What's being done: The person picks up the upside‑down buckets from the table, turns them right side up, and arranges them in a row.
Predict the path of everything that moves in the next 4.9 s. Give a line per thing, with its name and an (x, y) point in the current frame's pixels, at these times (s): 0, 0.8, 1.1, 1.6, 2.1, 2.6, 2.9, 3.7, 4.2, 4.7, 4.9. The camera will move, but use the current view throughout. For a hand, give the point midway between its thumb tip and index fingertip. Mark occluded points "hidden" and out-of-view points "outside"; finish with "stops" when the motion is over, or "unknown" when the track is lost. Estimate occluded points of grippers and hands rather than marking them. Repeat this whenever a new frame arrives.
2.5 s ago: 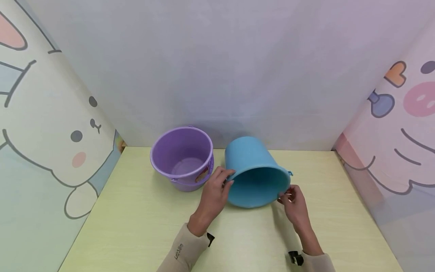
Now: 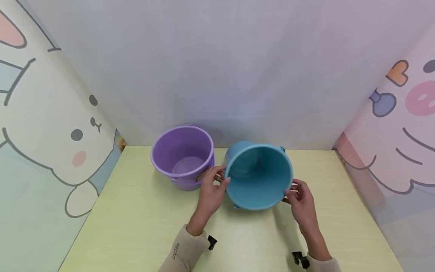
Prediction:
blue plastic bucket: (258, 175) (257, 172) (257, 170) (255, 167) (253, 163) (251, 161) (250, 161) stops
left hand: (230, 175) (227, 173) (228, 172) (227, 170) (225, 168) (224, 165) (223, 163) stops
right hand: (290, 187) (290, 182) (292, 179) (290, 173) (289, 164) (286, 158) (284, 156) (282, 153) (282, 151) stops

